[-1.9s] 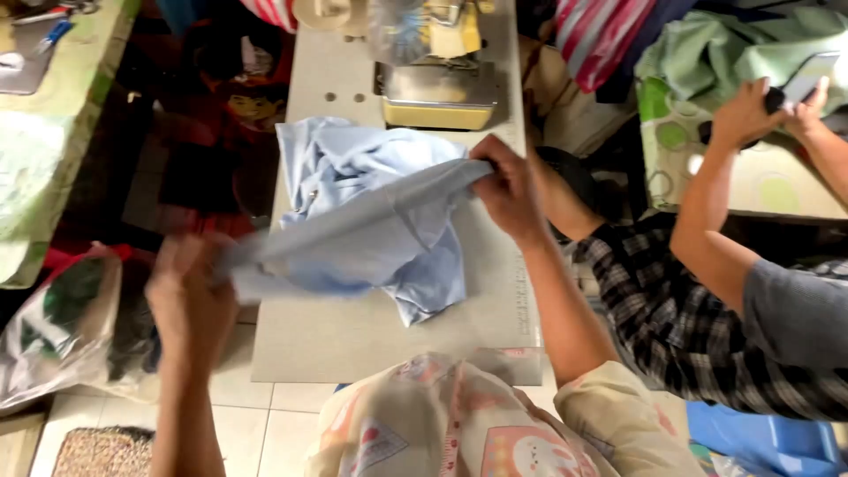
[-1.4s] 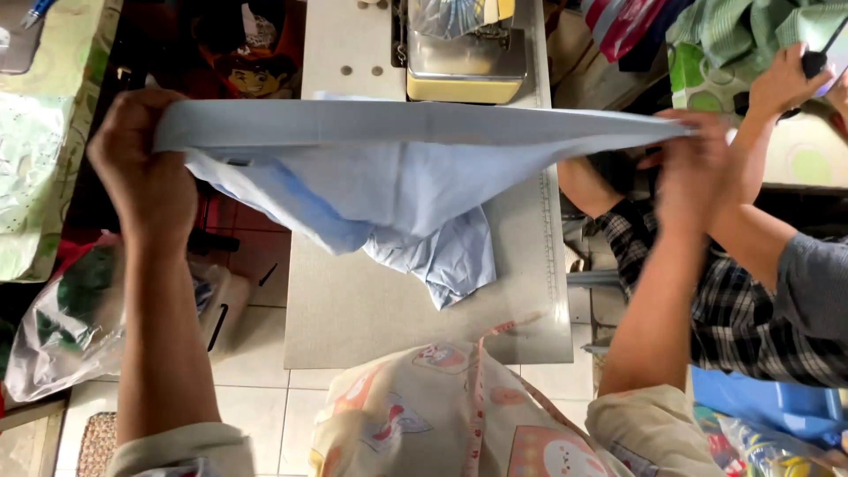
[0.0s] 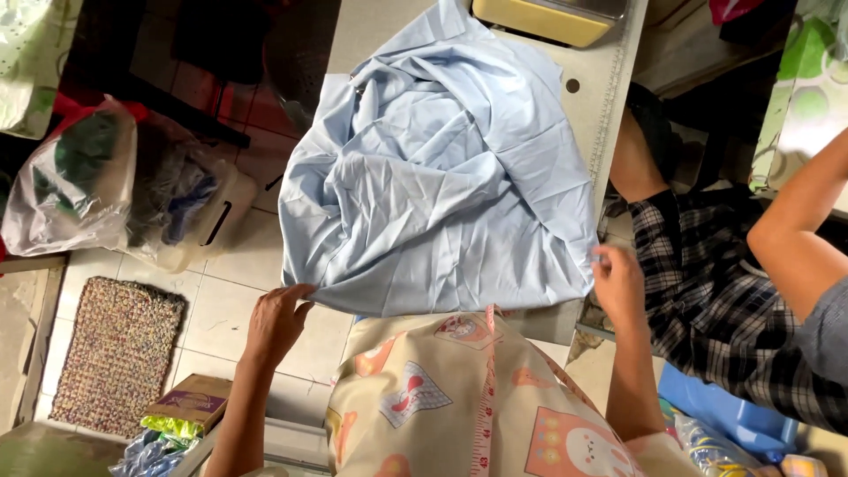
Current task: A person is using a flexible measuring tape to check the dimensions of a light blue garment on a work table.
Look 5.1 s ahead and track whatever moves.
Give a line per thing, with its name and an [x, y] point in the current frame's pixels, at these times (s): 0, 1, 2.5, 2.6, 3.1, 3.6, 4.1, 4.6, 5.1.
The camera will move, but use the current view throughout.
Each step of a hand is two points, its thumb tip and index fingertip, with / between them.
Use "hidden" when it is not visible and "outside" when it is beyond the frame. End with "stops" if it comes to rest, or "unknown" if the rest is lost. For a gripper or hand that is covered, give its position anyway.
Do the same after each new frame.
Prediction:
light blue garment: [437, 179] [437, 159] [412, 118] [415, 118] [403, 126] [463, 129] [477, 169] [526, 103] [461, 117]
left hand: [308, 304]/[313, 294] [382, 150]/[390, 149] [436, 209]/[432, 204] [427, 202]/[426, 205] [447, 268]/[447, 264] [398, 231]/[418, 210] [395, 163]/[409, 144] outside [356, 145]/[402, 131]
right hand: [595, 265]/[596, 254] [487, 245]/[482, 243] [425, 268]/[424, 253] [468, 224]/[467, 210] [464, 88]/[478, 88] [753, 183]/[762, 178] [767, 325]/[783, 306] [648, 282]/[675, 266] [553, 272]/[574, 252]

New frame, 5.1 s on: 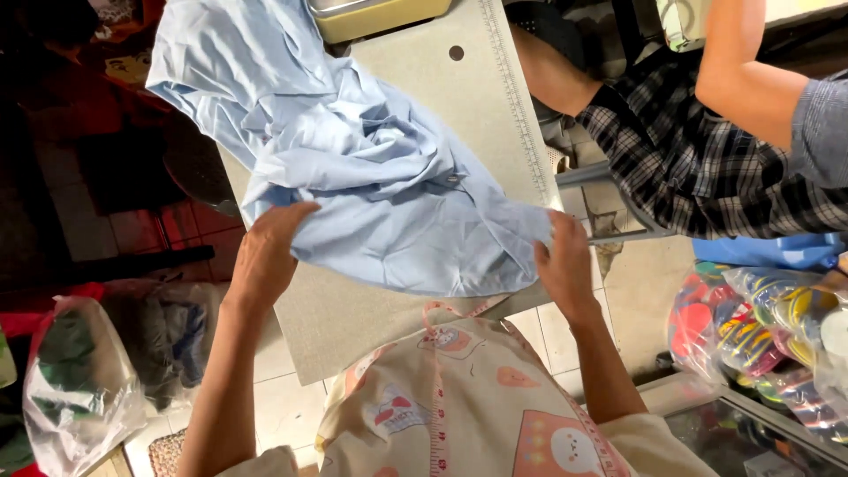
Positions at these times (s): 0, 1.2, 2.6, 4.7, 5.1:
light blue garment: [364, 159] [370, 160] [377, 164] [347, 152] [347, 152]
left hand: [286, 241]/[319, 206] [384, 235]/[366, 195] [393, 164]/[381, 133] unknown
right hand: [532, 243]/[541, 216] [465, 207]/[471, 179] [475, 224]/[497, 186] [430, 342]/[409, 333] [340, 356]/[313, 350]

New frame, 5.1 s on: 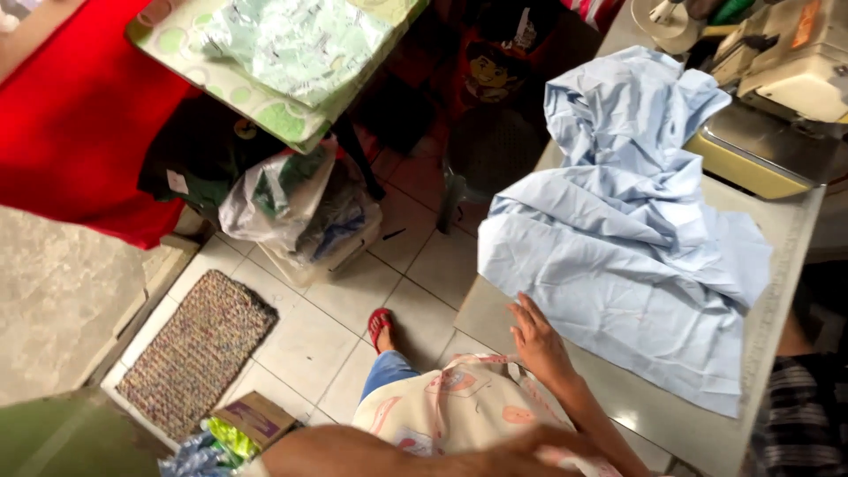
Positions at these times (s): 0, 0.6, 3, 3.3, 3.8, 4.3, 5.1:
pink measuring tape: [510, 371] [510, 371] [439, 136] [442, 127] [439, 200] [372, 406] [420, 424]
left hand: outside [292, 199]/[296, 186] outside [435, 47]/[444, 47] [472, 173]/[480, 175] [425, 324]/[431, 322] [461, 298]/[464, 301]
right hand: [515, 328]/[510, 305] [476, 296]/[487, 281] [473, 136]/[483, 139] [480, 122]/[484, 126] [469, 187]/[480, 178] [414, 405]/[416, 404] [472, 356]/[466, 362]

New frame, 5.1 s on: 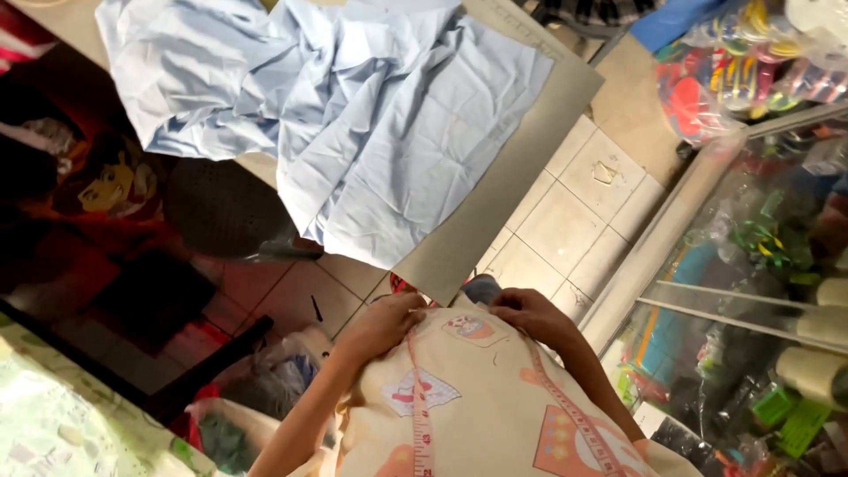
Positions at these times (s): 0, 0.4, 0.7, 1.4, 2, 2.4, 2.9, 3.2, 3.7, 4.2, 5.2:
light blue garment: [338, 106] [351, 119] [361, 113] [372, 114] [363, 106] [363, 116] stops
pink measuring tape: [550, 384] [607, 275] [629, 202] [650, 199] [641, 127] [603, 90] [592, 83] [592, 77] [519, 129] [508, 133] [512, 142]
left hand: [425, 315]/[426, 307] [417, 246]/[414, 227] [418, 228]/[419, 229] [401, 209]/[400, 209] [447, 162]/[445, 149] [512, 134]/[481, 101] [522, 119]/[500, 90] [543, 112]/[542, 103] [477, 129]/[477, 121] [480, 132]/[483, 112] [473, 137]/[480, 113]
right hand: [486, 313]/[488, 315] [558, 206]/[558, 205] [575, 145]/[570, 148] [593, 152]/[588, 152] [632, 101]/[632, 100] [575, 68]/[572, 70] [564, 71]/[564, 78] [568, 67]/[566, 74] [517, 128]/[516, 135] [504, 139]/[507, 149] [519, 151]/[523, 163]

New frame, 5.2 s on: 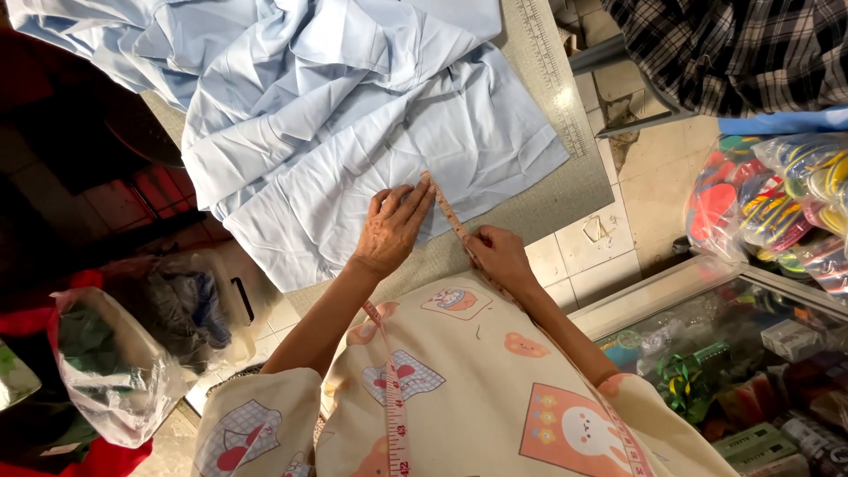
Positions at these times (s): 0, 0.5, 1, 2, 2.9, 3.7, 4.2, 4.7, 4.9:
pink measuring tape: [458, 229] [457, 227] [455, 225] [572, 181] [578, 168] [587, 181] [576, 169] [582, 178] [578, 172]
red tailor's chalk: hidden hidden hidden hidden hidden [591, 99] [539, 94] [572, 131] [584, 146]
left hand: [415, 208]/[434, 188] [413, 207]/[429, 184] [413, 208]/[429, 182] [496, 165]/[509, 146] [539, 153]/[557, 120] [545, 156]/[552, 120] stops
right hand: [464, 238]/[466, 248] [463, 235]/[460, 243] [461, 235]/[460, 244] [571, 173]/[568, 181] [578, 169]/[573, 179] [582, 103]/[588, 97] [539, 94]/[536, 91] [537, 96]/[535, 105] [557, 77]/[550, 86]

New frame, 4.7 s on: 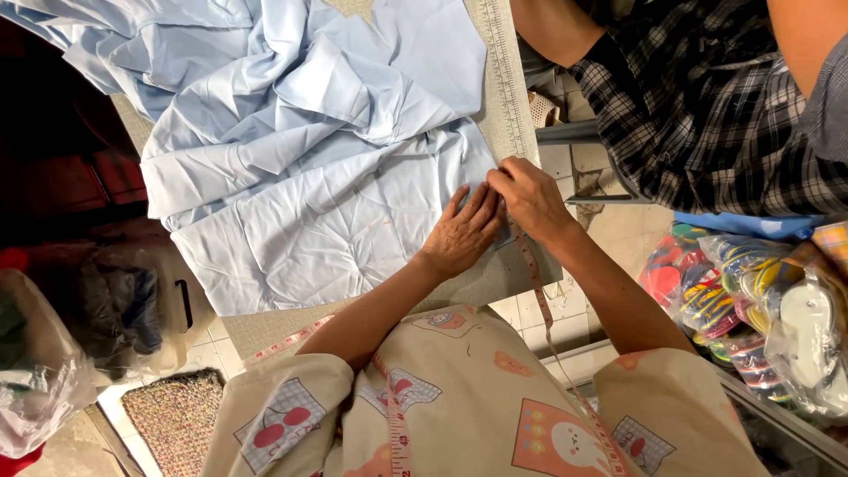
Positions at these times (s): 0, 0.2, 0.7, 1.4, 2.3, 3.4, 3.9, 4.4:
pink measuring tape: [529, 258] [525, 252] [529, 256] [463, 273] [452, 279] [447, 284] stops
red tailor's chalk: [525, 215] [534, 229] [557, 264] [492, 289] [472, 283] [437, 201] [458, 242] [480, 281]
left hand: [498, 235]/[503, 203] [500, 237]/[504, 202] [494, 227]/[501, 206] [469, 246]/[457, 224] [431, 215]/[429, 212] [422, 234]/[432, 219] stops
right hand: [498, 176]/[495, 183] [517, 164]/[511, 171] [539, 257]/[542, 256] [468, 292]/[469, 285] [452, 284]/[457, 282] [432, 201]/[431, 197] [426, 203]/[428, 209] [458, 274]/[468, 278]

